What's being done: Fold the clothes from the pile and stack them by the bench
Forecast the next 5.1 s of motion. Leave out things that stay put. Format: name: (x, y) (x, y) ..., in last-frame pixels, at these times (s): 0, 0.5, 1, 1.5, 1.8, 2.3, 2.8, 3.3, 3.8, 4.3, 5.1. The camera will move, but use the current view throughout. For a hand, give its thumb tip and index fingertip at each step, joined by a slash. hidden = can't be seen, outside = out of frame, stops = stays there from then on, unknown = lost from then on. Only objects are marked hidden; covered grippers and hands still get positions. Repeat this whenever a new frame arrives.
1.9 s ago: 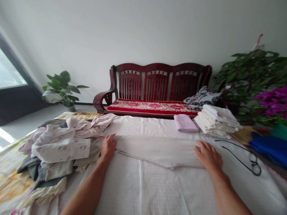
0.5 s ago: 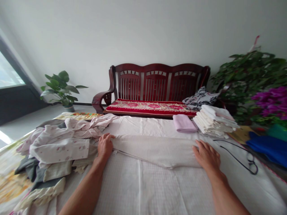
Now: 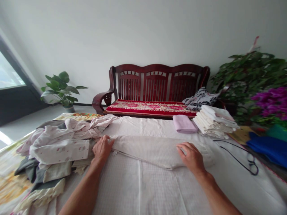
left hand: (113, 139)/(109, 139) (110, 137)/(108, 134) (109, 138)/(110, 137) (125, 141)/(129, 137) (134, 149)/(136, 139) (124, 145)/(124, 136) (114, 140)/(118, 136) (113, 135)/(113, 133) (109, 143)/(113, 144) (122, 141)/(128, 142) (148, 134)/(149, 135)
right hand: (179, 147)/(176, 146) (162, 165)/(160, 165) (162, 165)/(163, 168) (165, 153)/(161, 146) (170, 152)/(168, 144) (192, 147)/(193, 141) unknown

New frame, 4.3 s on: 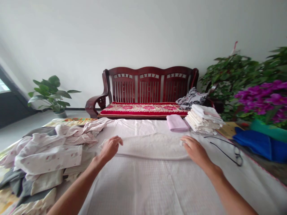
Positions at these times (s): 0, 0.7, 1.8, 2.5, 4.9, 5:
left hand: (116, 144)/(123, 145) (142, 136)/(144, 136) unknown
right hand: (186, 144)/(180, 139) (190, 143)/(189, 137) (190, 144)/(187, 140) (190, 144)/(188, 140) (196, 155)/(193, 154) (196, 155)/(193, 154)

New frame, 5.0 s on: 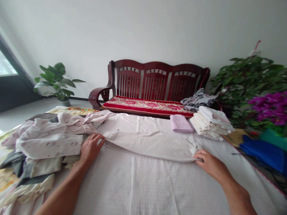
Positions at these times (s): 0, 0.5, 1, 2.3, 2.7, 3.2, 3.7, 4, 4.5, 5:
white ribbed pants: (152, 146) (152, 145) (152, 146) (153, 147) (152, 147) (152, 145) (152, 146) (153, 146) (167, 147) (167, 147)
left hand: (104, 140)/(105, 139) (102, 142)/(105, 141) (103, 143)/(104, 142) (140, 147)/(140, 138) (125, 144)/(125, 135) (110, 137)/(106, 132) (110, 135)/(106, 129) (120, 128)/(114, 122) (150, 149)/(148, 133) (146, 144)/(146, 132)
right hand: (198, 159)/(195, 157) (201, 158)/(194, 153) (200, 157)/(195, 154) (146, 150)/(148, 140) (178, 149)/(180, 140) (184, 148)/(186, 140) (176, 150)/(176, 142) (178, 148)/(176, 143) (162, 145)/(159, 140) (160, 141)/(161, 132)

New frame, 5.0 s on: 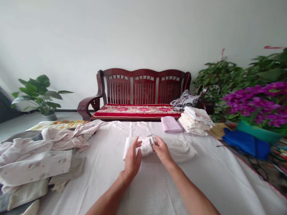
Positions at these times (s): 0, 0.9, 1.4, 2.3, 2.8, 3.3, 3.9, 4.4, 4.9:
white ribbed pants: (159, 149) (162, 147) (165, 148) (140, 148) (141, 149) (140, 147) stops
left hand: (139, 149)/(137, 137) (137, 151)/(139, 141) (141, 146)/(138, 139) (117, 141)/(115, 134) (134, 146)/(134, 139) (123, 154)/(124, 150) (133, 157)/(134, 153) (142, 146)/(143, 148) unknown
right hand: (152, 144)/(153, 135) (174, 139)/(177, 131) (185, 146)/(191, 139) (161, 142)/(163, 133) (147, 148)/(145, 140) (160, 147)/(156, 146) (164, 149)/(158, 145) (165, 152)/(159, 149) (161, 148)/(158, 148)

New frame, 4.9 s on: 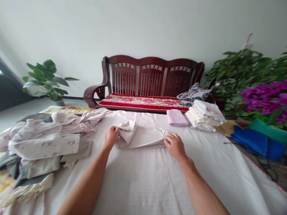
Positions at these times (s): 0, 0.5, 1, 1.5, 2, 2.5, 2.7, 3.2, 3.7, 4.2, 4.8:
right hand: (165, 140)/(162, 140) (168, 139)/(166, 135) (171, 138)/(166, 137) (171, 139)/(167, 137) (170, 139)/(165, 135) (171, 142)/(164, 137) (172, 143)/(165, 139) (156, 140)/(155, 134) (154, 129)/(154, 128) (155, 125)/(155, 126) (155, 131)/(151, 127)

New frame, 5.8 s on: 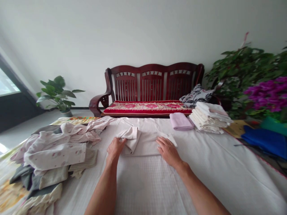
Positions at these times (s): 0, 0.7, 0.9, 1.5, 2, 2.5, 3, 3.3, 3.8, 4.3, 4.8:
left hand: (125, 138)/(120, 140) (134, 130)/(135, 134) (147, 138)/(147, 141) (156, 147)/(158, 140) (140, 156)/(144, 149) (139, 154)/(143, 152) (142, 153)/(143, 155) (142, 154)/(143, 155) (149, 149)/(150, 141) (144, 149)/(144, 140) (127, 143)/(127, 137)
right hand: (160, 147)/(155, 140) (159, 147)/(155, 141) (159, 146)/(155, 140) (169, 136)/(169, 131) (169, 139)/(172, 130) (172, 143)/(171, 133) (173, 142)/(171, 133) (174, 142)/(172, 133) (155, 148)/(153, 138) (164, 145)/(161, 136) (164, 145)/(161, 137)

